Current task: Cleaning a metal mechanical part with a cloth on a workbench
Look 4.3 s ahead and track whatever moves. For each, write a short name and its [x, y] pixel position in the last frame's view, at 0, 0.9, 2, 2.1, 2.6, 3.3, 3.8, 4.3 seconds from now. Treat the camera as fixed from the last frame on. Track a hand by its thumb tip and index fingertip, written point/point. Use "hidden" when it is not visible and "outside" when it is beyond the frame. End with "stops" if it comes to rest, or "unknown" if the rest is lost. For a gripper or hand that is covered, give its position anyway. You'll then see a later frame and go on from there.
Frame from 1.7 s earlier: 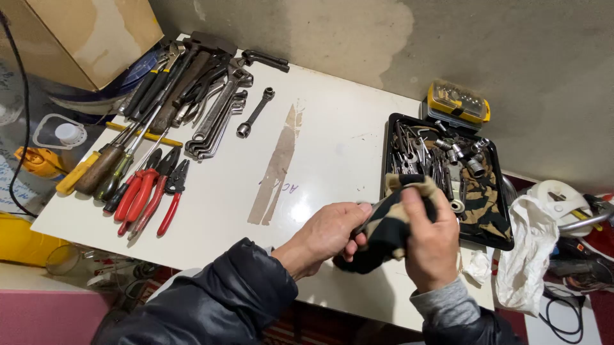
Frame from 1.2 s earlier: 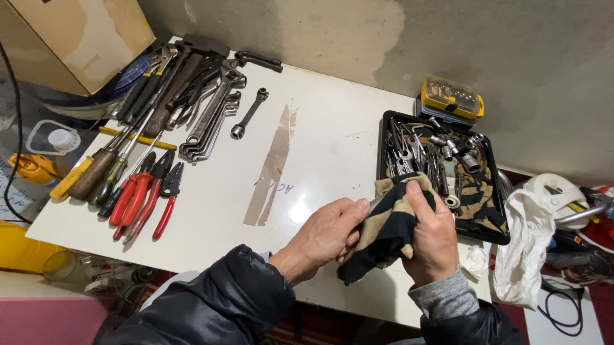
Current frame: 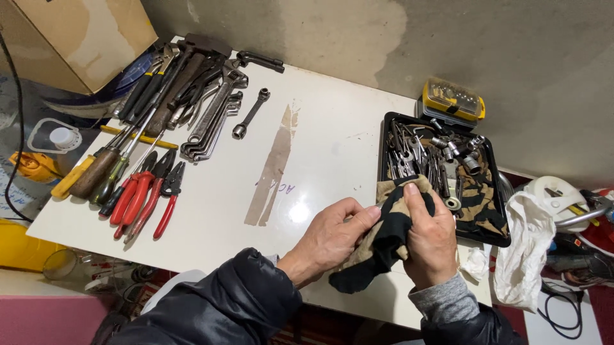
black and tan striped cloth: [382, 234] [376, 232] [383, 237] [387, 237] [378, 237] [384, 236] [381, 249] [384, 246]
grey metal tubular socket wrench: hidden hidden [351, 224] [364, 215] [364, 214] [364, 214] [355, 215] [363, 215]
left hand: [377, 208]/[365, 228] [370, 201]/[358, 222] [377, 214]/[369, 237] [375, 221]/[349, 225] [370, 201]/[364, 222] [369, 198]/[353, 220] [370, 217]/[350, 235] [373, 215]/[354, 236]
right hand: [399, 193]/[395, 182] [393, 197]/[393, 182] [398, 190]/[392, 184] [395, 186]/[387, 206] [397, 199]/[390, 190] [396, 201]/[393, 196] [382, 208]/[376, 207] [384, 211]/[380, 203]

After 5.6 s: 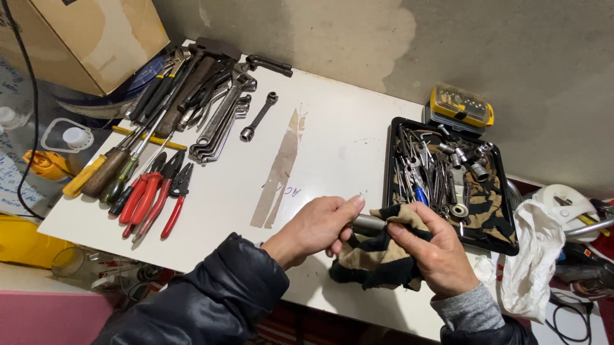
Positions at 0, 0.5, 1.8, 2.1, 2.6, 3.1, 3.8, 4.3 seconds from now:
black and tan striped cloth: [382, 253] [389, 271] [396, 239] [398, 234] [384, 240] [398, 236] [386, 228] [387, 237]
grey metal tubular socket wrench: [367, 222] [371, 225] [381, 219] [383, 217] [370, 209] [389, 204] [372, 202] [382, 203]
left hand: [364, 197]/[355, 226] [367, 223]/[365, 223] [384, 229]/[388, 228] [375, 223]/[392, 214] [375, 220]/[381, 203] [384, 207]/[384, 228] [380, 210]/[391, 201] [377, 198]/[381, 222]
right hand: [390, 228]/[390, 224] [395, 232]/[395, 234] [409, 203]/[398, 203] [430, 187]/[397, 198] [388, 199]/[376, 192] [416, 190]/[397, 188] [395, 190]/[382, 191] [394, 191]/[381, 192]

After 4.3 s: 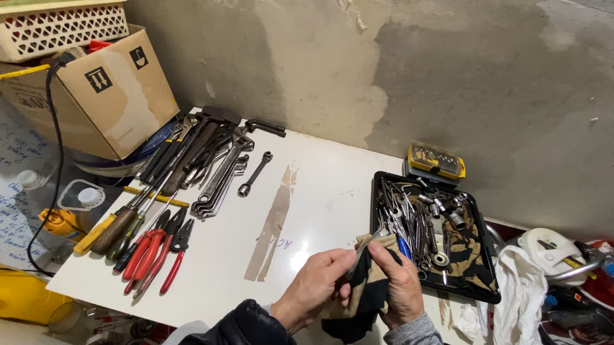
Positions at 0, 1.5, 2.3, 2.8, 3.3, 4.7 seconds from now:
black and tan striped cloth: [367, 287] [377, 284] [375, 279] [367, 277] [374, 278] [364, 271]
grey metal tubular socket wrench: [360, 256] [356, 270] [353, 269] [360, 258] [360, 258] [351, 250]
left hand: [355, 251]/[360, 274] [356, 254]/[355, 273] [356, 253]/[350, 274] [358, 258]/[356, 268] [360, 264]/[358, 274] [354, 248]/[349, 268]
right hand: [371, 244]/[361, 244] [388, 245]/[382, 250] [384, 243]/[378, 250] [366, 245]/[368, 240] [383, 236]/[373, 237] [362, 250]/[362, 240]

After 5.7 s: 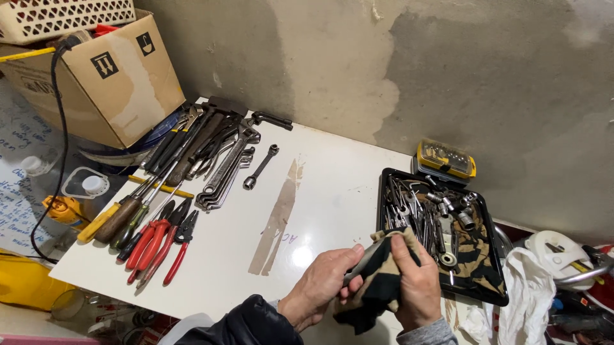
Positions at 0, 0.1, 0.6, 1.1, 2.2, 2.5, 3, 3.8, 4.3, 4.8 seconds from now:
black and tan striped cloth: [378, 280] [380, 282] [381, 283] [376, 281] [378, 281] [361, 296] [356, 295] [356, 297] [384, 276] [367, 275]
grey metal tubular socket wrench: [363, 261] [365, 262] [370, 254] [359, 262] [363, 260] [356, 247] [359, 245] [363, 248] [359, 258] [349, 269]
left hand: [363, 246]/[358, 272] [363, 246]/[359, 274] [369, 251]/[359, 271] [360, 244]/[362, 270] [361, 249]/[358, 273] [348, 236]/[351, 264] [342, 241]/[347, 264] [347, 243]/[340, 267] [350, 245]/[357, 269] [350, 249]/[352, 272]
right hand: [396, 237]/[383, 234] [401, 233]/[386, 235] [394, 238]/[382, 241] [382, 238]/[381, 238] [393, 241]/[376, 250] [362, 261]/[364, 260] [343, 264]/[351, 255] [351, 263]/[358, 267] [408, 233]/[402, 238] [366, 250]/[371, 241]

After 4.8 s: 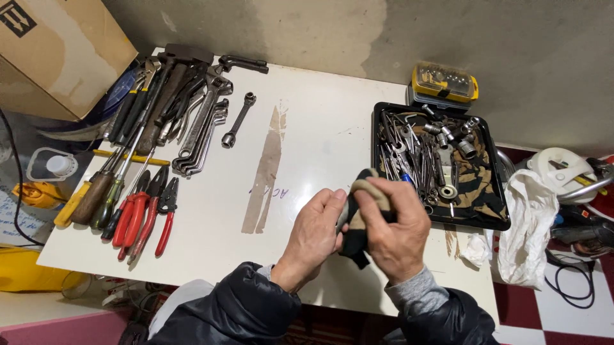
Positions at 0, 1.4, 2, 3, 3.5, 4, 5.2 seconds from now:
black and tan striped cloth: [361, 217] [358, 226] [365, 226] [374, 257] [372, 250] [369, 251] [346, 242]
grey metal tubular socket wrench: [343, 213] [345, 208] [348, 215] [361, 221] [365, 223] [360, 226] [329, 194]
left hand: [342, 193]/[347, 215] [343, 190]/[349, 218] [352, 192]/[355, 216] [365, 226]/[349, 231] [367, 213]/[352, 237] [365, 214]/[353, 236] [326, 183]/[327, 190]
right hand: [358, 191]/[363, 181] [351, 204]/[365, 176] [360, 198]/[364, 183] [366, 193]/[379, 216] [372, 195]/[381, 218] [370, 194]/[377, 218] [346, 225]/[346, 190]

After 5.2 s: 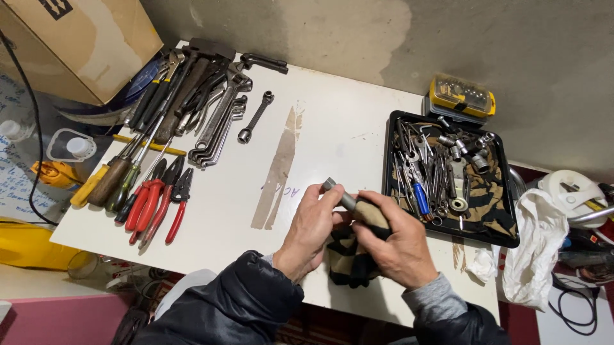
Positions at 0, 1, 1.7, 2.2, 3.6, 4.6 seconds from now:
black and tan striped cloth: [355, 245] [384, 224] [349, 255] [368, 193] [381, 249] [380, 259]
grey metal tubular socket wrench: [342, 196] [350, 203] [338, 185] [349, 185] [362, 224] [374, 223]
left hand: [339, 185]/[339, 192] [337, 202]/[339, 226] [329, 186]/[336, 203] [339, 185]/[345, 205] [357, 210]/[372, 238] [364, 218]/[360, 243]
right hand: [356, 229]/[359, 194] [402, 194]/[403, 170] [345, 254]/[364, 242] [369, 217]/[374, 215] [388, 193]/[391, 220] [396, 190]/[394, 217]

